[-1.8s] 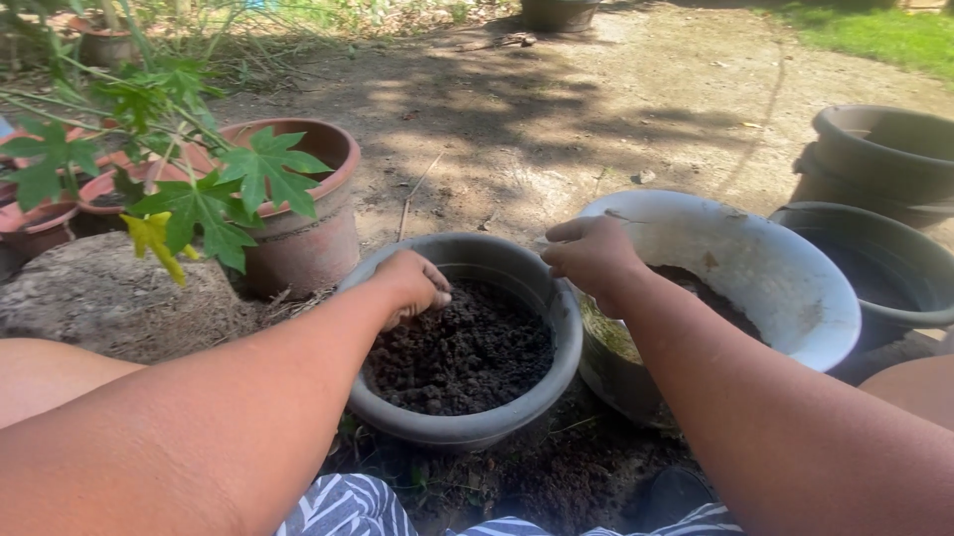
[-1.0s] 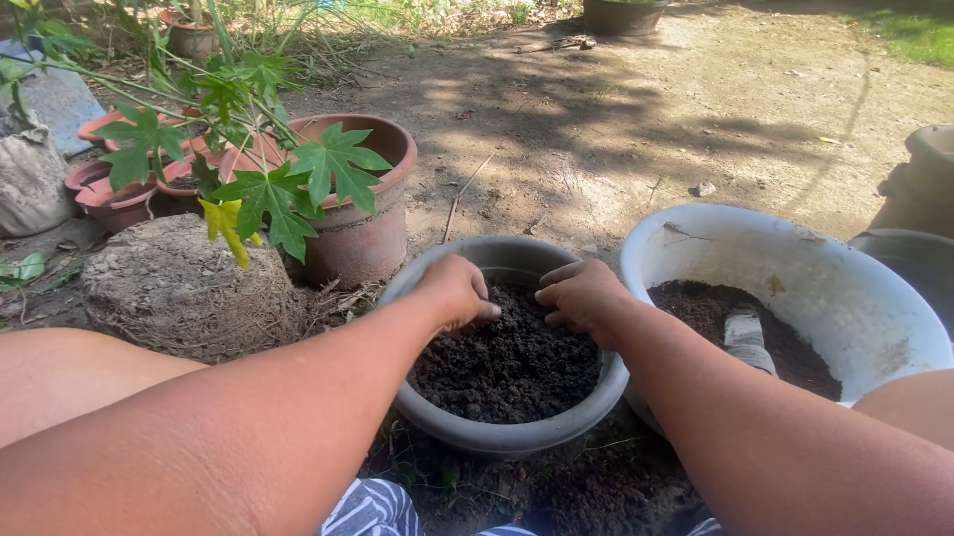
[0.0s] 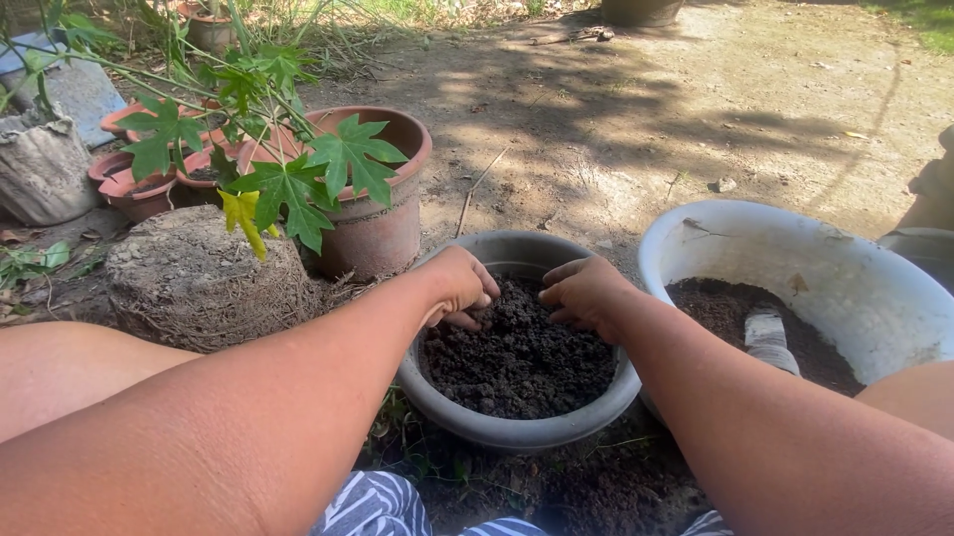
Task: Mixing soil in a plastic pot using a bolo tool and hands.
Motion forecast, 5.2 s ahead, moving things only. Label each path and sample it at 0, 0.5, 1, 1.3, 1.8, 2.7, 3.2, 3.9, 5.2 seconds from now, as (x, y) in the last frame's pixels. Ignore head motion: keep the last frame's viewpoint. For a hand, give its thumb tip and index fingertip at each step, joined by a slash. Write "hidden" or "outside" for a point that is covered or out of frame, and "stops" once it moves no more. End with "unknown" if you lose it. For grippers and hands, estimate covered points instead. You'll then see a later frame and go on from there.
left hand: (489, 299)/(497, 294) (513, 346)/(487, 338) (503, 342)/(501, 333) (505, 284)/(504, 306) (507, 302)/(511, 292) (379, 252)/(375, 230) (491, 293)/(475, 305) (485, 359)/(485, 350) (527, 286)/(522, 288)
right hand: (543, 297)/(543, 281) (554, 301)/(558, 283) (558, 298)/(560, 283) (548, 301)/(551, 285) (537, 311)/(536, 290) (536, 380)/(560, 357) (536, 307)/(524, 295) (563, 385)/(572, 365) (526, 282)/(517, 302)

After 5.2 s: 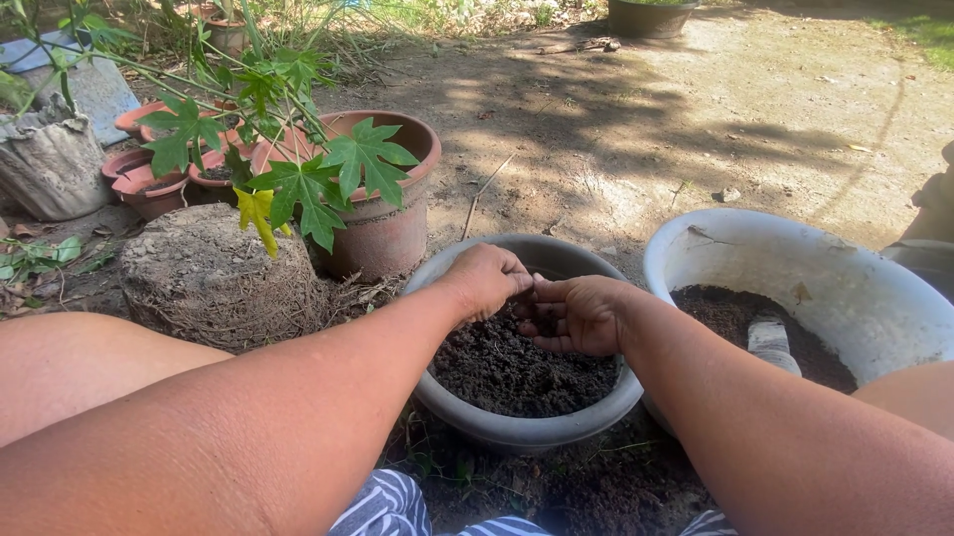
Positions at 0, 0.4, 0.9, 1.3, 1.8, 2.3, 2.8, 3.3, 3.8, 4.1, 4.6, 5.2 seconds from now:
dark potting soil: (522, 360) (517, 348) (521, 341) (525, 350) (532, 363) (526, 358) (528, 365) (530, 350) (526, 356) (530, 354) (536, 360) (523, 360)
left hand: (534, 285)/(528, 288) (398, 244)/(381, 233) (494, 413)/(481, 397) (500, 276)/(501, 268) (539, 340)/(528, 286) (517, 314)/(494, 308) (533, 304)/(531, 286) (421, 230)/(412, 230) (481, 336)/(499, 295) (503, 325)/(498, 321) (508, 313)/(518, 302) (475, 291)/(489, 290)
right hand: (533, 282)/(523, 301) (547, 379)/(550, 345) (540, 393)/(534, 377) (560, 271)/(556, 275) (566, 318)/(549, 285) (537, 332)/(544, 312) (524, 281)/(528, 293) (559, 296)/(549, 274) (541, 372)/(557, 333) (541, 320)/(535, 309) (589, 325)/(569, 304) (550, 348)/(550, 336)

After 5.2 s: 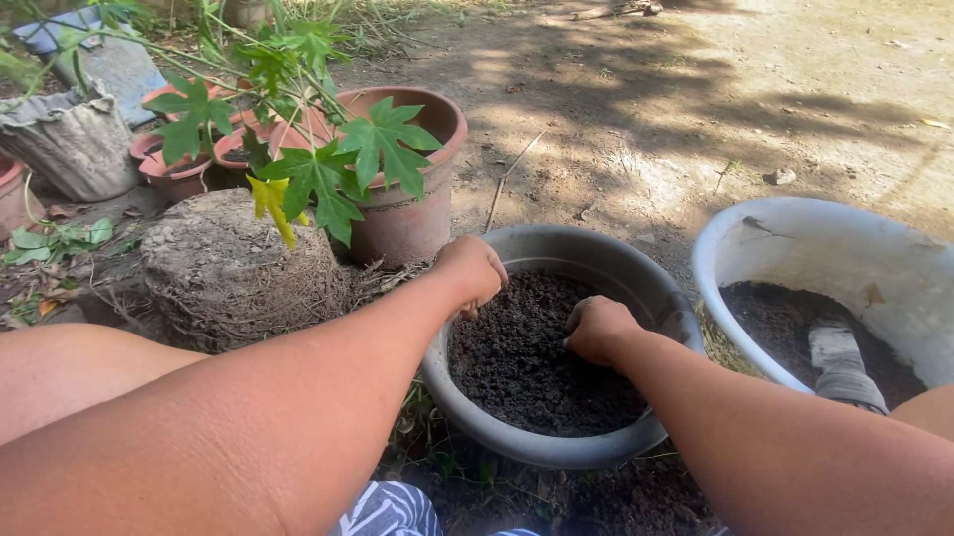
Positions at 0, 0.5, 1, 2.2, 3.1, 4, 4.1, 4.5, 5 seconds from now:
dark potting soil: (540, 357) (551, 366) (557, 362) (560, 359) (555, 358) (544, 354) (538, 357) (538, 357) (550, 350)
left hand: (491, 286)/(506, 285) (523, 323)/(555, 309) (533, 338)/(548, 330) (562, 314)/(573, 313) (562, 301)/(550, 301) (505, 237)/(493, 235) (452, 223)/(438, 218) (447, 230)/(448, 241) (536, 355)/(505, 327)
right hand: (568, 346)/(569, 334) (588, 316)/(578, 307) (582, 320)/(575, 312) (595, 308)/(591, 299) (602, 296)/(586, 278) (558, 293)/(555, 280) (549, 296)/(545, 279) (543, 305)/(545, 286) (565, 388)/(588, 324)

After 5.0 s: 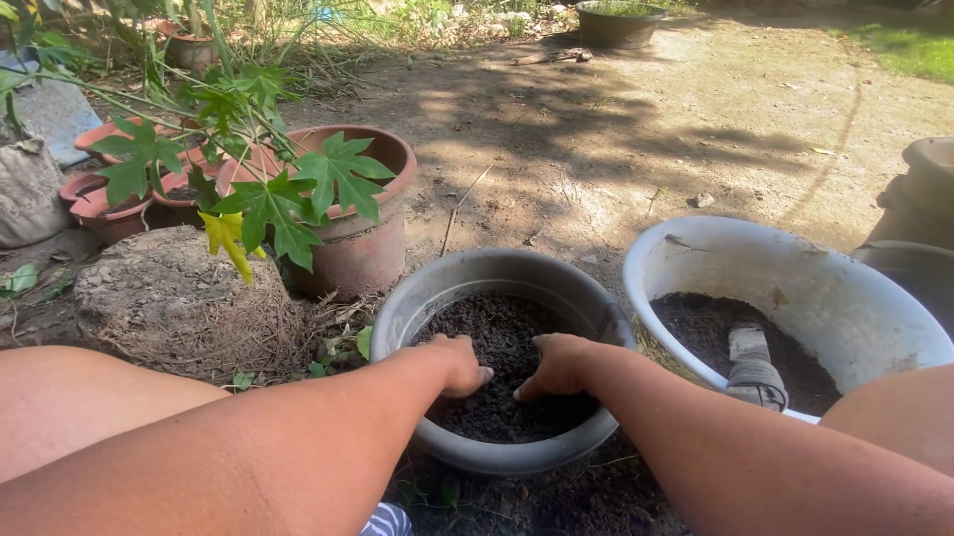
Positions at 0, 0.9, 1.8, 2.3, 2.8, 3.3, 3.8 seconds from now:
left hand: (491, 371)/(460, 347) (471, 427)/(448, 407) (508, 394)/(499, 376) (515, 303)/(506, 304) (510, 290)/(498, 296) (504, 294)/(503, 300) (496, 428)/(462, 389)
right hand: (519, 401)/(538, 337) (537, 393)/(548, 366) (527, 403)/(527, 382) (503, 327)/(499, 303) (505, 310)/(505, 308) (505, 316)/(505, 310) (527, 437)/(550, 387)

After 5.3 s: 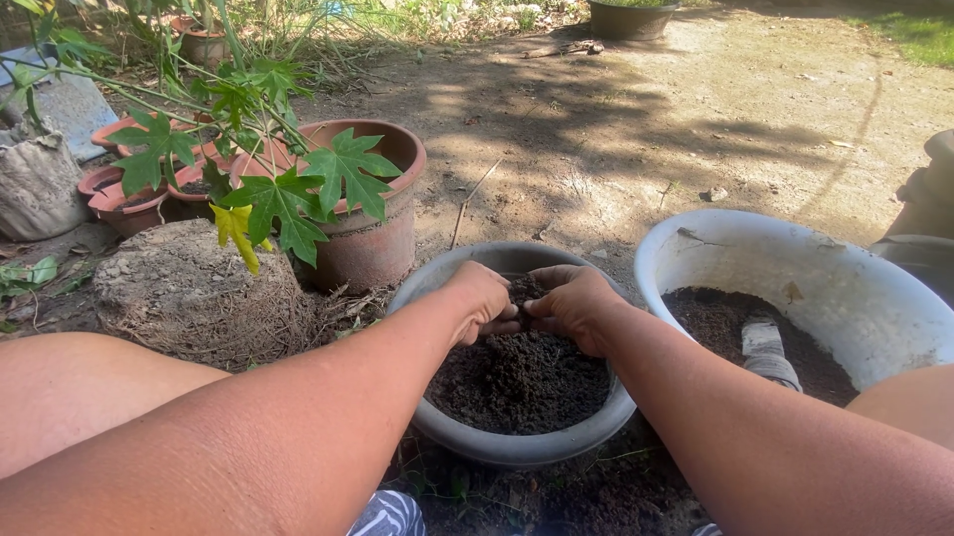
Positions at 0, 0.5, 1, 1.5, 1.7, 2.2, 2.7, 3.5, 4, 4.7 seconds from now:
left hand: (520, 306)/(523, 298) (526, 288)/(517, 293) (522, 284)/(507, 297) (519, 298)/(511, 293) (520, 290)/(513, 288) (497, 302)/(504, 287) (384, 261)/(381, 243) (536, 398)/(510, 329) (520, 298)/(519, 290) (539, 448)/(558, 419)
right hand: (528, 303)/(531, 276) (526, 291)/(522, 277) (525, 295)/(525, 299) (521, 309)/(528, 301) (525, 303)/(529, 293) (530, 313)/(522, 284) (510, 317)/(507, 292) (553, 398)/(542, 349) (547, 316)/(538, 286) (565, 317)/(557, 296)

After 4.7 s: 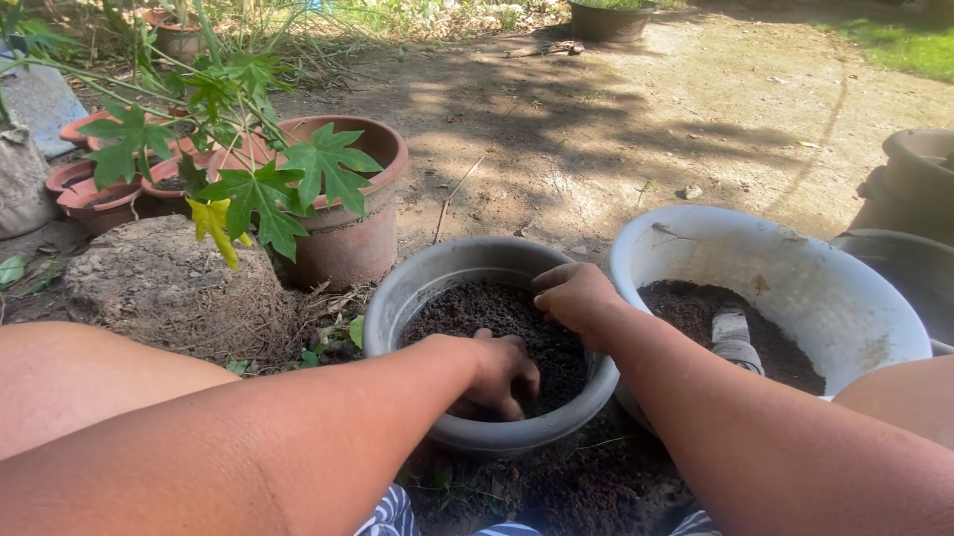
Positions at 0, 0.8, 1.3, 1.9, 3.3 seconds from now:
dark potting soil: (495, 341) (498, 349) (505, 359) (491, 355) (491, 355)
left hand: (513, 428)/(532, 402) (550, 373)/(521, 323) (509, 294)/(507, 281) (461, 289)/(474, 282) (395, 324)/(375, 295)
right hand: (539, 303)/(533, 284) (564, 298)/(558, 280) (552, 293)/(546, 272) (536, 289)/(533, 269) (562, 321)/(579, 291)

